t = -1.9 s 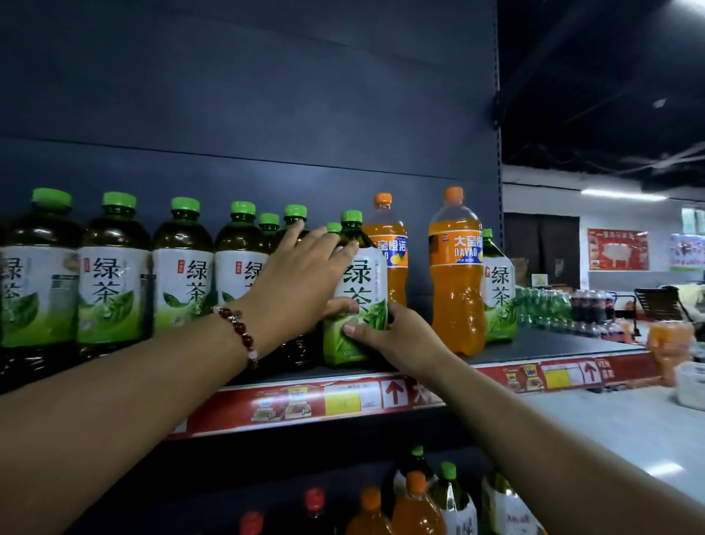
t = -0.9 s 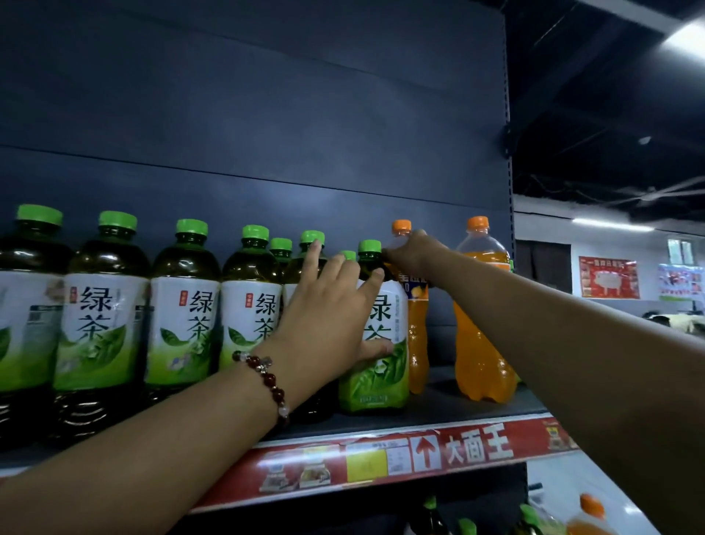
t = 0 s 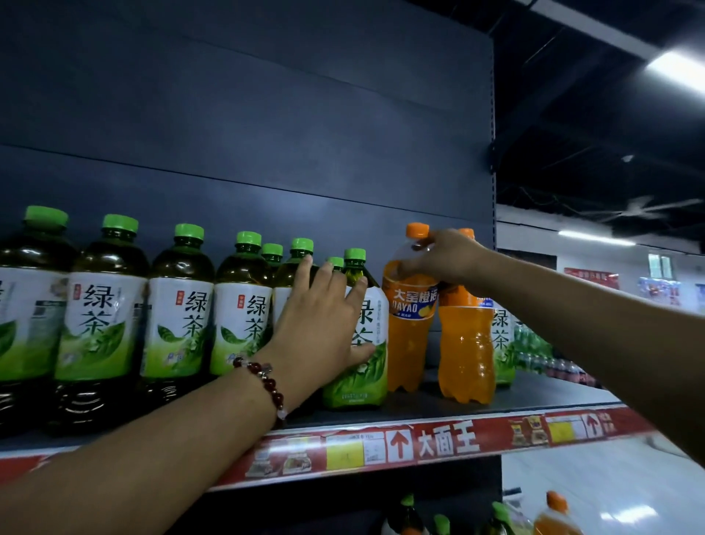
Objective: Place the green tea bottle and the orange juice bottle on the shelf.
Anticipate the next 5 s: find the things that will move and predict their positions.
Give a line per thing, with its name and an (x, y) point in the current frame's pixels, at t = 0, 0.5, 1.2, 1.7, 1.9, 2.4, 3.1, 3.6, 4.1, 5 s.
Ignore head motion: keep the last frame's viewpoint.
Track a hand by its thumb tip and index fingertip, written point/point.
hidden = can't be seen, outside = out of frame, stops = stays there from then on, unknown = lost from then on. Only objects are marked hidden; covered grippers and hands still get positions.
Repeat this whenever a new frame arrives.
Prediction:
orange juice bottle: (410, 309) (466, 333) (606, 498) outside outside outside outside stops
green tea bottle: (442, 525) (442, 525) (442, 525) (442, 525) (442, 525) (442, 525) (442, 525) (442, 525) (442, 525) outside
left hand: (382, 338)/(367, 263) (420, 355)/(392, 274) (585, 463)/(460, 342) outside/(483, 534) outside outside outside outside outside/(444, 527) outside/(417, 506)
right hand: (391, 267)/(412, 246) (434, 308)/(457, 250) (550, 491)/(550, 333) outside outside outside outside outside outside outside

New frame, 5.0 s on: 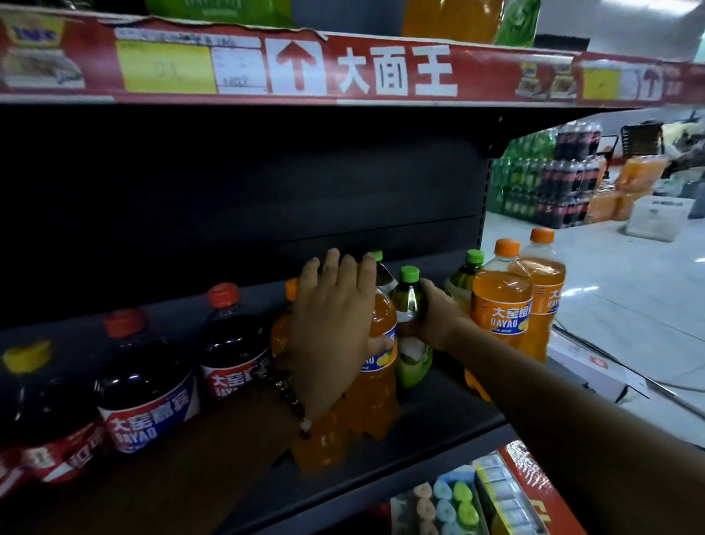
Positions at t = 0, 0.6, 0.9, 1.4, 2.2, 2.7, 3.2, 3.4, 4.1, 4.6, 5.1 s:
green tea bottle: (410, 329) (424, 357) (436, 379) (459, 418) (440, 220) outside (356, 0) (350, 8) outside (331, 0) (331, 0)
left hand: (399, 326)/(373, 237) (398, 331)/(370, 241) (397, 334)/(372, 243) (510, 482)/(426, 310) (542, 119)/outside unknown
right hand: (391, 331)/(406, 289) (408, 360)/(418, 310) (419, 382)/(429, 329) (456, 418)/(462, 344) (555, 286)/(491, 201) unknown

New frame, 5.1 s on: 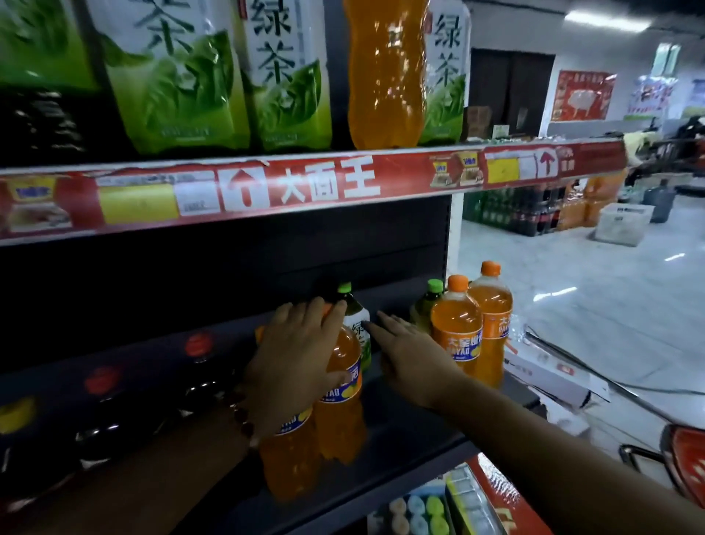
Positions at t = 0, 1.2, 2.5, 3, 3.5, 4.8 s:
green tea bottle: (352, 325) (360, 331) (414, 422) (394, 407) (391, 249) (292, 32)
left hand: (358, 366)/(345, 286) (353, 375)/(338, 296) (441, 482)/(376, 360) (420, 421)/(364, 336) (407, 230)/(350, 159) (314, 31)/outside
right hand: (376, 356)/(361, 312) (344, 338)/(366, 311) (404, 429)/(423, 372) (399, 387)/(409, 338) (427, 332)/(398, 271) (341, 49)/(357, 9)

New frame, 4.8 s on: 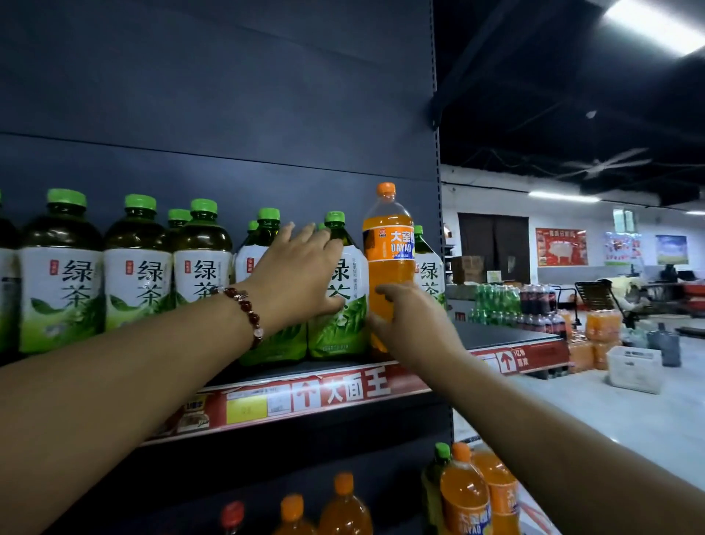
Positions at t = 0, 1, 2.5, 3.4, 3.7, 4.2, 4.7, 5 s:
orange juice bottle: (466, 499) (466, 499) (466, 499) (466, 499) (466, 499) (466, 499) (462, 519) (458, 520)
orange juice bottle: (389, 265) (390, 267) outside (399, 530) (394, 521) (398, 527) (397, 516) (397, 516)
green tea bottle: (436, 488) (436, 488) (436, 488) (436, 488) (436, 488) (436, 488) (441, 495) (444, 500)
left hand: (350, 300)/(341, 237) (351, 298)/(335, 233) outside outside/(399, 464) outside/(396, 465) (406, 530)/(400, 460) (479, 519)/(455, 431) (486, 516)/(458, 443)
right hand: (365, 311)/(374, 285) (357, 246)/(398, 243) outside outside outside outside/(422, 517) (484, 517)/(464, 446) (491, 497)/(476, 469)

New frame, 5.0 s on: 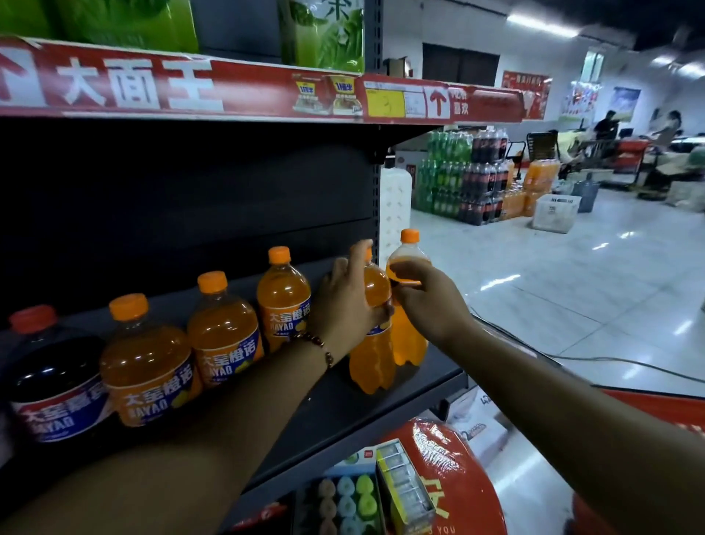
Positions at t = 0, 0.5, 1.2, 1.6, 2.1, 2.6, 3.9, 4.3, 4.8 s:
orange juice bottle: (370, 320) (321, 347) (311, 361) (324, 356) (345, 329) (340, 309) stops
green tea bottle: (357, 302) (360, 307) (351, 331) (386, 368) (430, 420) (427, 439) outside outside outside
left hand: (392, 307)/(369, 238) (341, 354)/(309, 277) (329, 379)/(291, 296) (342, 372)/(326, 287) (371, 317)/(351, 238) (380, 377)/(384, 303) unknown
right hand: (398, 287)/(387, 263) (338, 288)/(361, 266) (342, 286)/(347, 280) (382, 320)/(378, 294) (424, 366)/(418, 325) (422, 385)/(411, 343) unknown

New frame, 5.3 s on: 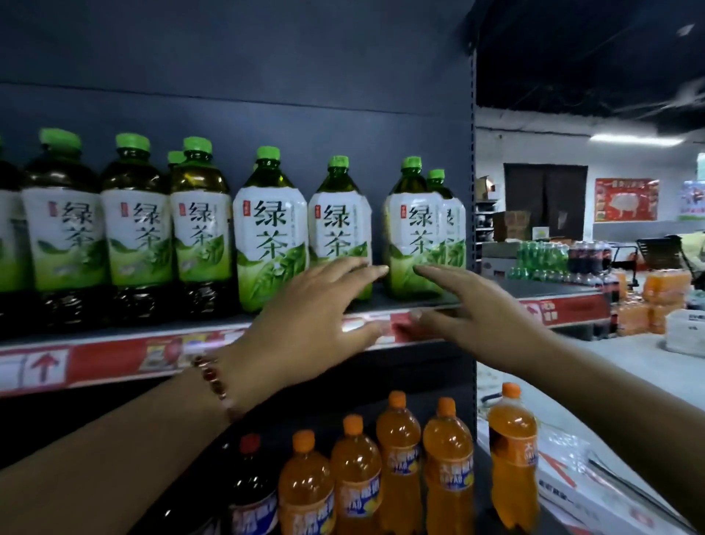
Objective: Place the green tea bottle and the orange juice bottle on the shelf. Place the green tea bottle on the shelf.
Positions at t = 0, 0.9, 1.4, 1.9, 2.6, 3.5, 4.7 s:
left hand: (392, 321)/(389, 254) outside unknown
right hand: (408, 315)/(410, 259) outside unknown

